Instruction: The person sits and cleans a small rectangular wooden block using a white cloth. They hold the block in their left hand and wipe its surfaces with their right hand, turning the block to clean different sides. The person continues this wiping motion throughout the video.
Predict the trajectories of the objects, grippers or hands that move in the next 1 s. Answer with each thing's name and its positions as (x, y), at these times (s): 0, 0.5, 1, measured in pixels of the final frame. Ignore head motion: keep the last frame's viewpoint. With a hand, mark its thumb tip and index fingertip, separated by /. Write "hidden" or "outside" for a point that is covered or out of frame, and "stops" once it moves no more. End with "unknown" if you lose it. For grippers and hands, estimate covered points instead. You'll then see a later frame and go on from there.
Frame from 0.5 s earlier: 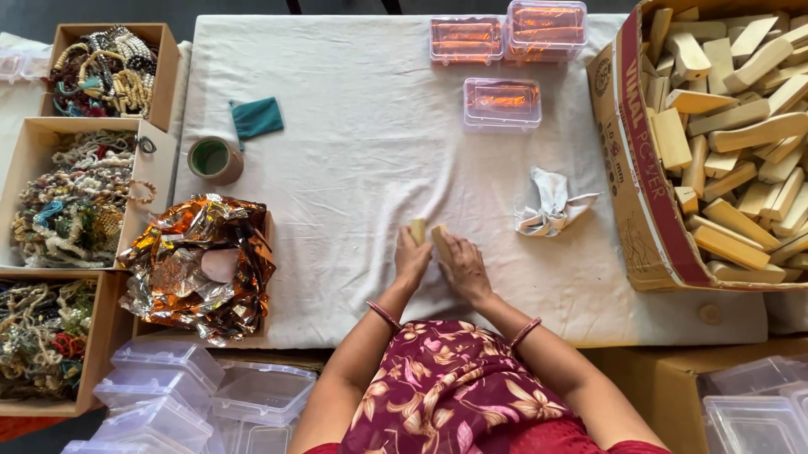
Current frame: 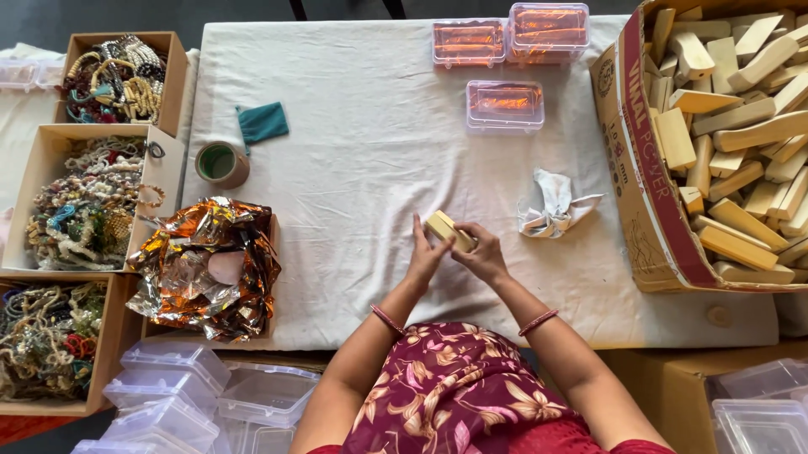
small wooden block: (441, 228) (462, 243) (437, 240)
small wooden block: (454, 232) (460, 232) (433, 232)
white cloth: (554, 207) (559, 203) (450, 211)
left hand: (440, 228)/(420, 223) (443, 253)/(444, 232) (442, 248)/(420, 203)
right hand: (447, 250)/(454, 226) (532, 221)/(555, 198) (455, 240)/(452, 228)

